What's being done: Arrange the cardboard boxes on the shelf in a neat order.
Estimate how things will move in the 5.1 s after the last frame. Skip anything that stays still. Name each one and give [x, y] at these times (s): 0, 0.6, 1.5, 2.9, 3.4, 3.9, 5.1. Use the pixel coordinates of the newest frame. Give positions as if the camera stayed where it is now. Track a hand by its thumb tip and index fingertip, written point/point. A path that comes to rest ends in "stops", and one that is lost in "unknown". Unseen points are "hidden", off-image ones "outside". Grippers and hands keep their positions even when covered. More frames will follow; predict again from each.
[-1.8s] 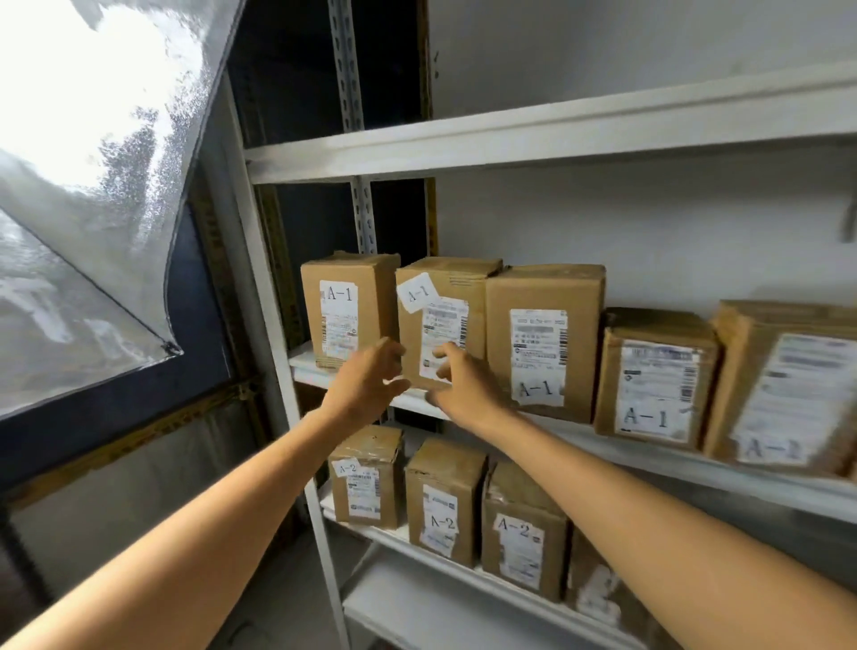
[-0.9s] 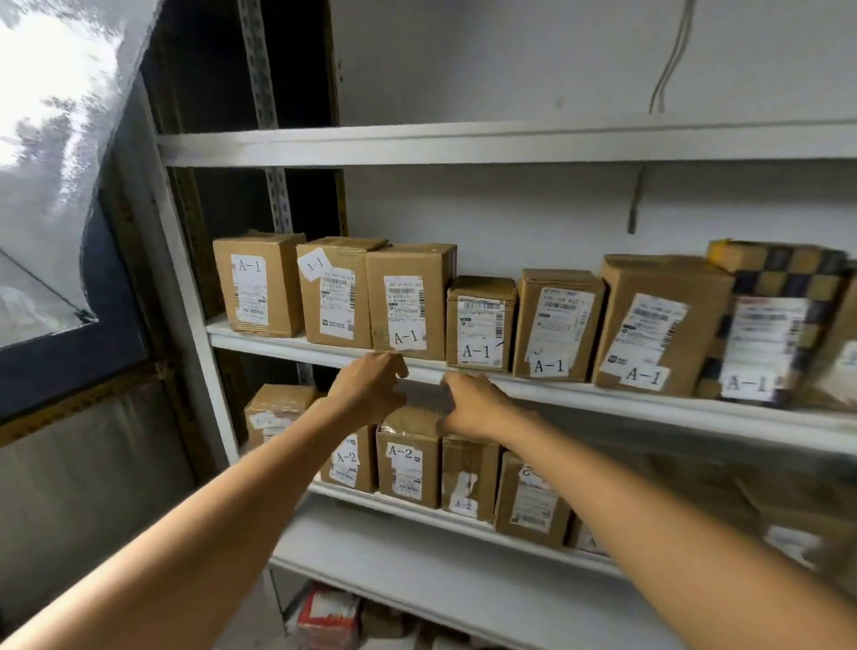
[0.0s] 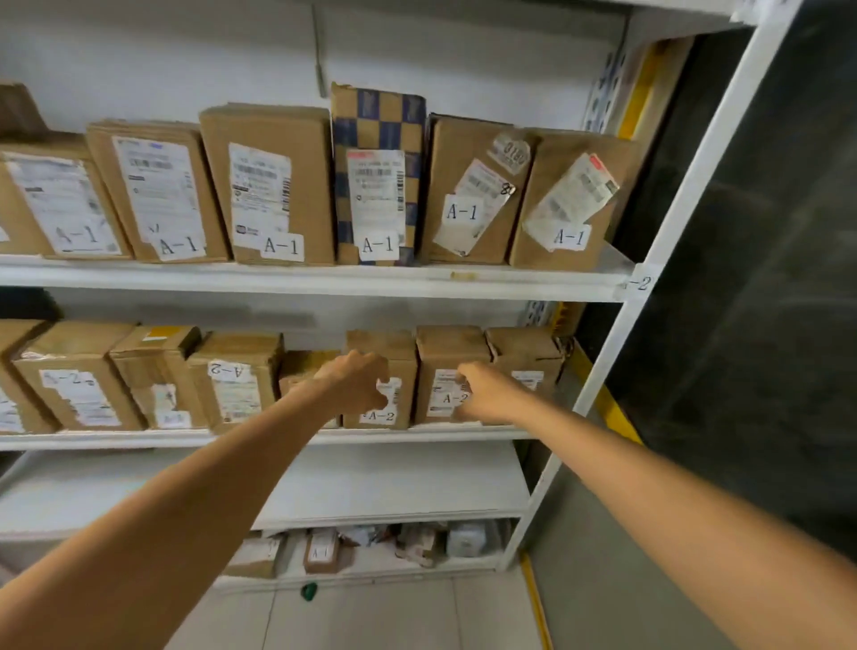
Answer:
cardboard box with upside-down A-2 sticker: [237, 382] [237, 382] [237, 382] [237, 382] [237, 382] [247, 380] [276, 375]
small short A-2 cardboard box: [308, 382] [308, 382] [308, 382] [308, 382] [308, 382] [312, 383] [331, 379]
plain A-2 cardboard box with low sticker: [380, 381] [380, 381] [380, 381] [384, 377] [409, 375] [418, 377] [418, 377]
brown A-2 cardboard box with mid-label sticker: [451, 374] [451, 374] [480, 370] [488, 373] stops
worn A-2 cardboard box with long label: [526, 366] [526, 366] [546, 371] [554, 369] stops
left hand: [384, 396]/[389, 376] [444, 370]/[457, 330] [482, 365]/[488, 336] [347, 374]/[362, 344] [313, 368]/[317, 325] [246, 369]/[252, 340] [264, 367]/[278, 332]
right hand: [449, 416]/[455, 385] [519, 380]/[511, 346] [543, 372]/[527, 338] [404, 367]/[366, 339] [375, 365]/[360, 338] [327, 380]/[298, 356] [360, 381]/[318, 354]

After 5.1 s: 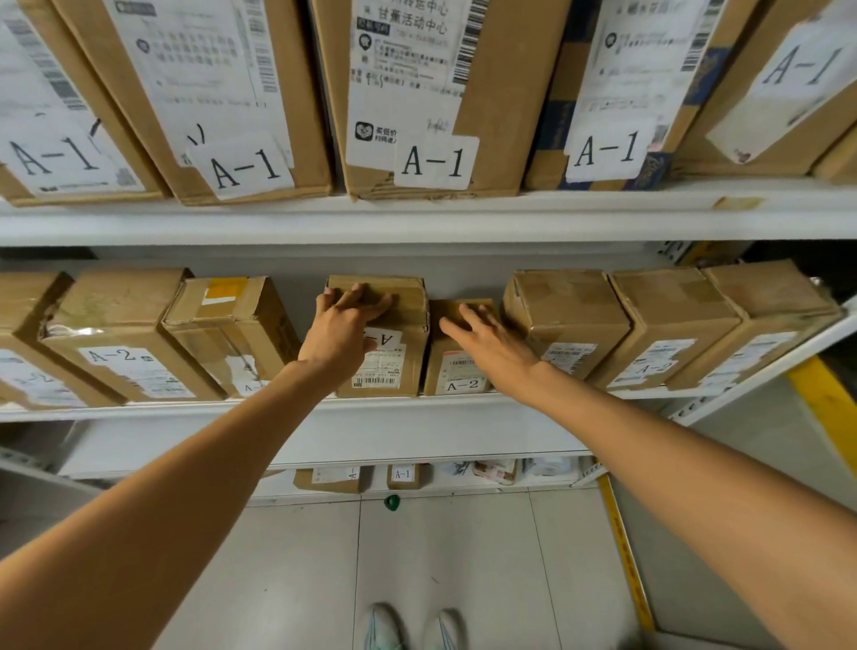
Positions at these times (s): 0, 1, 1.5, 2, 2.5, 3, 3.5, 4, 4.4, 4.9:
cardboard box with A-2 sticker across its label: [34, 342] [34, 342] [34, 342] [34, 342] [34, 342] [55, 339] [93, 340] [73, 345] [77, 358] [77, 358]
taped cardboard box with A-2 sticker above its label: [131, 336] [146, 339] [210, 334] [185, 339] [211, 339] stops
narrow A-2 box with orange tape patch: [233, 338] [231, 337] [281, 342] [299, 347] stops
left hand: [373, 336]/[386, 285] [95, 377]/[89, 299] [154, 353]/[159, 293] [35, 375]/[34, 312] outside outside outside outside outside outside
right hand: [506, 353]/[441, 313] [223, 343]/[196, 287] [277, 338]/[215, 284] [133, 343]/[125, 287] outside [12, 342]/outside [42, 346]/outside outside outside outside

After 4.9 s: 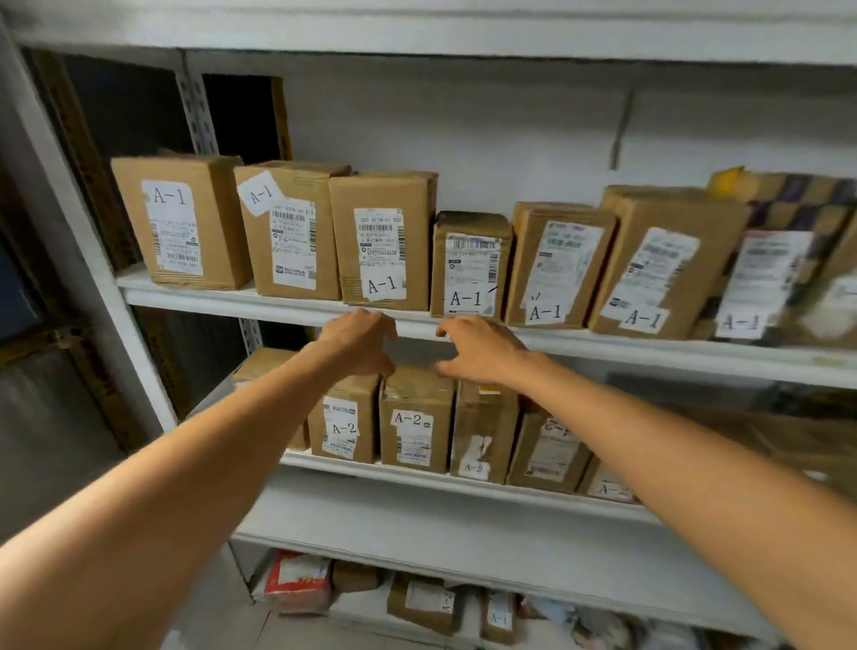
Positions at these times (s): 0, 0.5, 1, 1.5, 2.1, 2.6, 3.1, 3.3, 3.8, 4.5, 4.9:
wide A-1 cardboard box: [663, 263] [663, 263] [663, 263] [663, 263] [663, 263] [663, 263] [663, 263] [663, 263] [663, 263] [684, 262] [702, 264]
blue checkered A-1 box: [770, 261] [770, 261] [770, 261] [770, 261] [770, 261] [770, 261] [770, 261] [770, 261] [777, 259] [797, 261] [821, 260]
A-1 cardboard box with 0180 sticker: [833, 288] [833, 288] [833, 288] [833, 288] [844, 275] outside outside outside outside stops
left hand: [392, 368]/[398, 334] [664, 353]/[666, 313] outside outside outside outside outside outside [835, 210]/[850, 174] [722, 244]/[711, 186] [744, 242]/[733, 185]
right hand: [429, 363]/[435, 330] [723, 365]/[743, 328] outside outside outside outside outside outside [851, 238]/outside [800, 234]/[803, 181] [827, 235]/[827, 183]

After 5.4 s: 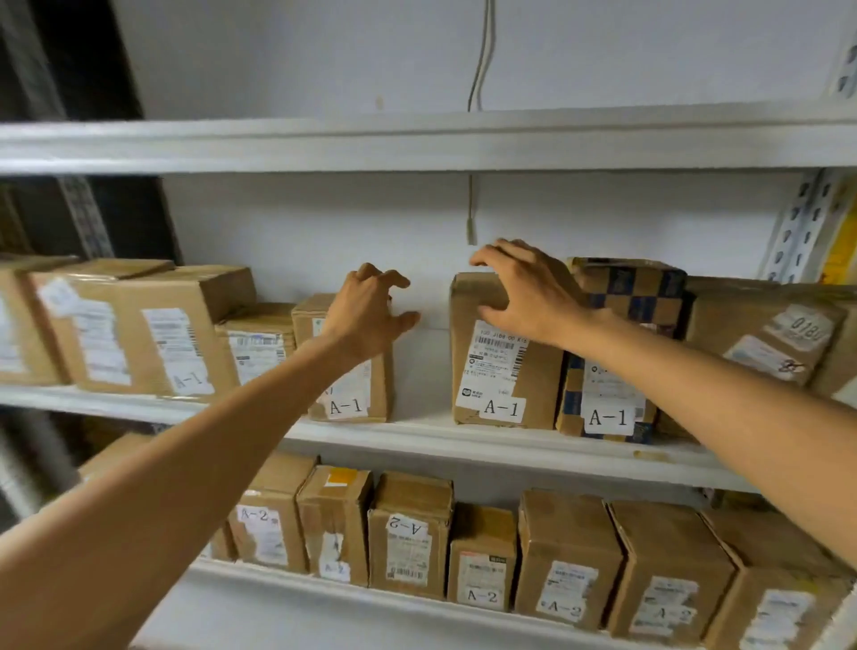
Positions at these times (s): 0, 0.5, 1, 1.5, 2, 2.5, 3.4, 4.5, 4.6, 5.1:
cardboard box with A-1 sticker atop its label: [20, 322] [20, 322] [20, 322] [20, 322] [20, 322] [20, 322] [20, 322] [34, 321] [34, 321] [79, 321]
cardboard box with tilted A-1 corner sticker: [91, 326] [91, 326] [91, 326] [91, 326] [91, 326] [92, 325] [144, 326] stops
large A-1 cardboard box: [185, 332] [185, 332] [185, 332] [185, 332] [185, 332] [191, 334] [232, 333] stops
short A-1 cardboard box: [258, 348] [258, 348] [302, 355] [321, 354] [299, 341] stops
medium narrow A-1 cardboard box: [344, 362] [341, 360] [387, 360] [412, 359] [423, 344] stops
left hand: [415, 312]/[406, 278] [230, 349]/[268, 303] [298, 351]/[309, 304] [316, 353]/[335, 303] [115, 315]/[116, 283] [85, 314]/[91, 252] [149, 299]/[150, 266] [44, 295]/outside [47, 296]/outside [86, 300]/[31, 266]
right hand: [479, 308]/[472, 261] [320, 346]/[319, 284] [359, 354]/[353, 302] [382, 355]/[378, 298] [175, 320]/[185, 273] [137, 318]/[153, 265] [193, 316]/[202, 273] [81, 307]/[97, 274] [97, 307]/[113, 270] [119, 322]/[138, 270]

